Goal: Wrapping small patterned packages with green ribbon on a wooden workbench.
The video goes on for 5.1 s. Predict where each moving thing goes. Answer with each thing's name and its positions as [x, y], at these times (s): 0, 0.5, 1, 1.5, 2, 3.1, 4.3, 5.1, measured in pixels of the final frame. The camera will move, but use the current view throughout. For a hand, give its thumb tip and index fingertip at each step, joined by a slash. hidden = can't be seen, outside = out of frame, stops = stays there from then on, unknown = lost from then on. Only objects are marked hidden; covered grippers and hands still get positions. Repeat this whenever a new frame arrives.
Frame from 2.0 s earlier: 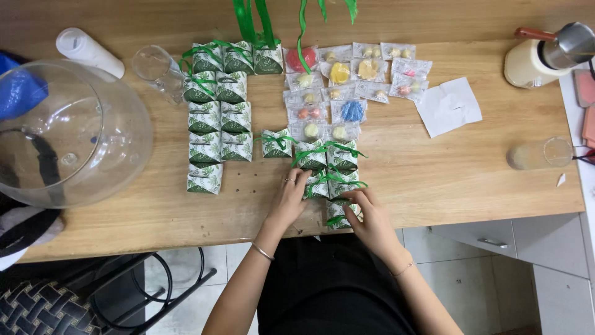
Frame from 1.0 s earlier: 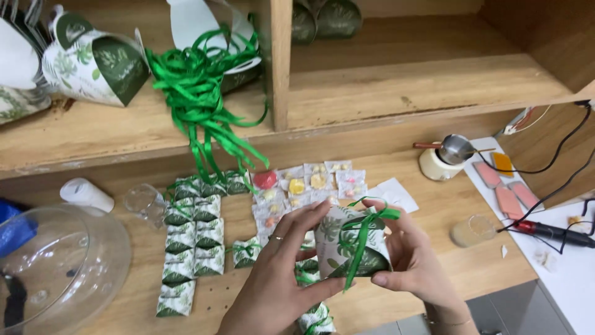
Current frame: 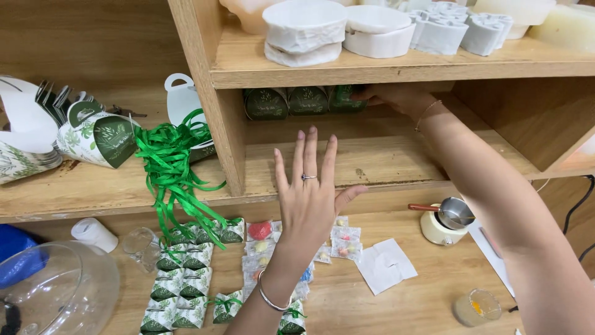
leaf-patterned gift box with green ribbon: [347, 98] hidden hidden hidden hidden [341, 87] stops
leaf-patterned gift box with green ribbon: outside outside outside outside outside [410, 141] hidden hidden
left hand: [367, 189]/[330, 137] [353, 282]/[342, 234] outside outside outside/[259, 326] [390, 186]/[359, 137] [316, 272]/[305, 241] outside/[279, 306]
right hand: [355, 92]/[357, 68] [424, 116]/[412, 111] outside outside outside/[285, 331] [417, 172]/[432, 127] [387, 209]/[386, 193] outside/[289, 303]

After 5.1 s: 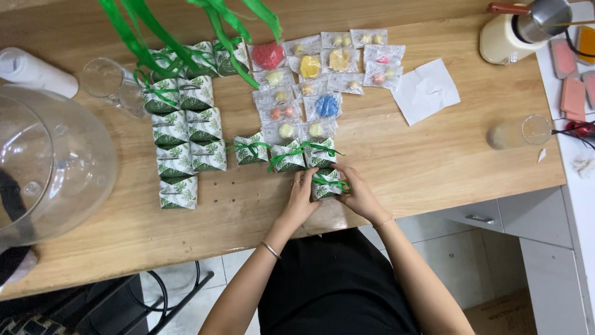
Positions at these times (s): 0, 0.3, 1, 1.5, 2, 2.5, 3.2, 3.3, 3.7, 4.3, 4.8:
leaf-patterned gift box with green ribbon: [326, 183] [339, 187] outside outside outside hidden hidden hidden hidden outside outside
leaf-patterned gift box with green ribbon: [320, 153] [320, 153] [320, 153] [320, 153] [320, 153] [320, 153] [314, 138] [313, 136] [336, 154] outside outside
left hand: [322, 203]/[317, 168] [336, 207]/[330, 169] outside outside outside [391, 119]/[387, 90] [309, 187]/[306, 141] [308, 190]/[304, 143] [334, 174]/[319, 120] outside outside
right hand: [334, 197]/[332, 165] [350, 205]/[349, 168] outside outside outside outside [321, 157]/[318, 116] [320, 153]/[319, 120] [344, 168]/[348, 143] outside outside

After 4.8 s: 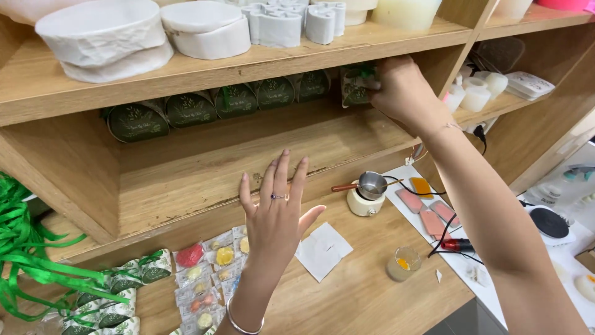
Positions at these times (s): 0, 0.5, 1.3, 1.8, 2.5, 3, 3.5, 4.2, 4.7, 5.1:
leaf-patterned gift box with green ribbon: [359, 86] [339, 83] hidden hidden hidden [222, 97] stops
leaf-patterned gift box with green ribbon: outside outside outside outside outside [90, 232] [135, 147] hidden hidden hidden
left hand: [324, 207]/[302, 160] [322, 209]/[302, 160] outside outside outside [84, 323]/[35, 254] [177, 240]/[149, 205] outside outside outside
right hand: [375, 94]/[380, 74] [340, 53]/[340, 37] [250, 280]/[248, 272] outside/[184, 322] outside [109, 220]/[107, 197] [130, 132]/[120, 104] [148, 251]/[140, 255] outside/[147, 314] outside/[153, 329]

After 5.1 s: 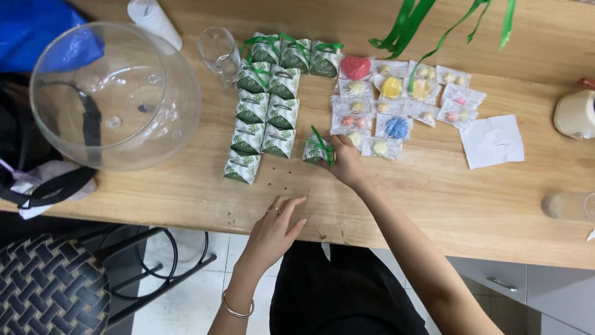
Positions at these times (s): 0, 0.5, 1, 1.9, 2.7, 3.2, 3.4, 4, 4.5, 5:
leaf-patterned gift box with green ribbon: [319, 149] [521, 144] outside hidden hidden hidden hidden hidden outside outside
leaf-patterned gift box with green ribbon: [254, 76] [254, 76] [254, 76] [254, 76] [243, 79] [247, 57] [266, 99] [446, 160] outside outside
left hand: [305, 220]/[303, 200] [355, 205]/[348, 164] [348, 210]/[344, 181] [333, 211]/[325, 199] [233, 199]/[217, 159] [229, 151]/[206, 104] [247, 109]/[247, 71] [425, 139]/[427, 127] outside outside
right hand: [321, 164]/[326, 138] [528, 187]/[575, 120] outside unknown

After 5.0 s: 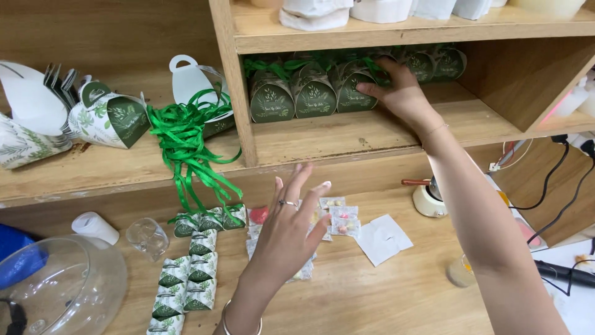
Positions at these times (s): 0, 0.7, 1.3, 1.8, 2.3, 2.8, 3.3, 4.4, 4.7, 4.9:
leaf-patterned gift box with green ribbon: [356, 88] [370, 73] stops
leaf-patterned gift box with green ribbon: [234, 217] [234, 217] hidden hidden [231, 255] [374, 203] [424, 75] hidden hidden hidden
left hand: [330, 216]/[326, 187] [259, 334]/[256, 318] [177, 320]/[178, 309] [172, 301]/[175, 289] [219, 272]/[197, 220] [367, 230]/[334, 146] [394, 178]/[384, 123] [243, 312]/[244, 308] [184, 334]/[187, 330] outside/[160, 334]
right hand: [358, 89]/[377, 60] [291, 223]/[289, 220] [236, 200]/[232, 189] [245, 202]/[246, 196] [219, 236]/[217, 227] [381, 215]/[392, 154] [443, 78]/[456, 50] [254, 239]/[256, 233] [211, 208]/[214, 196] [216, 203]/[216, 191]

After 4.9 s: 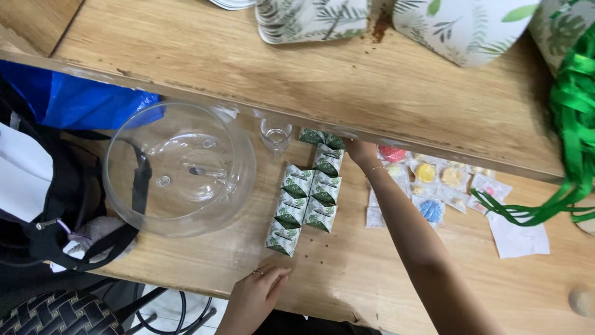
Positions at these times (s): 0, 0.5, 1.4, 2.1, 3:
leaf-patterned gift box with green ribbon: [335, 140] [403, 176] outside outside hidden
left hand: [286, 279]/[288, 270] [319, 258]/[320, 229] outside outside [463, 322]/[467, 323]
right hand: [342, 135]/[347, 121] [393, 163]/[393, 157] outside outside [491, 266]/[504, 262]

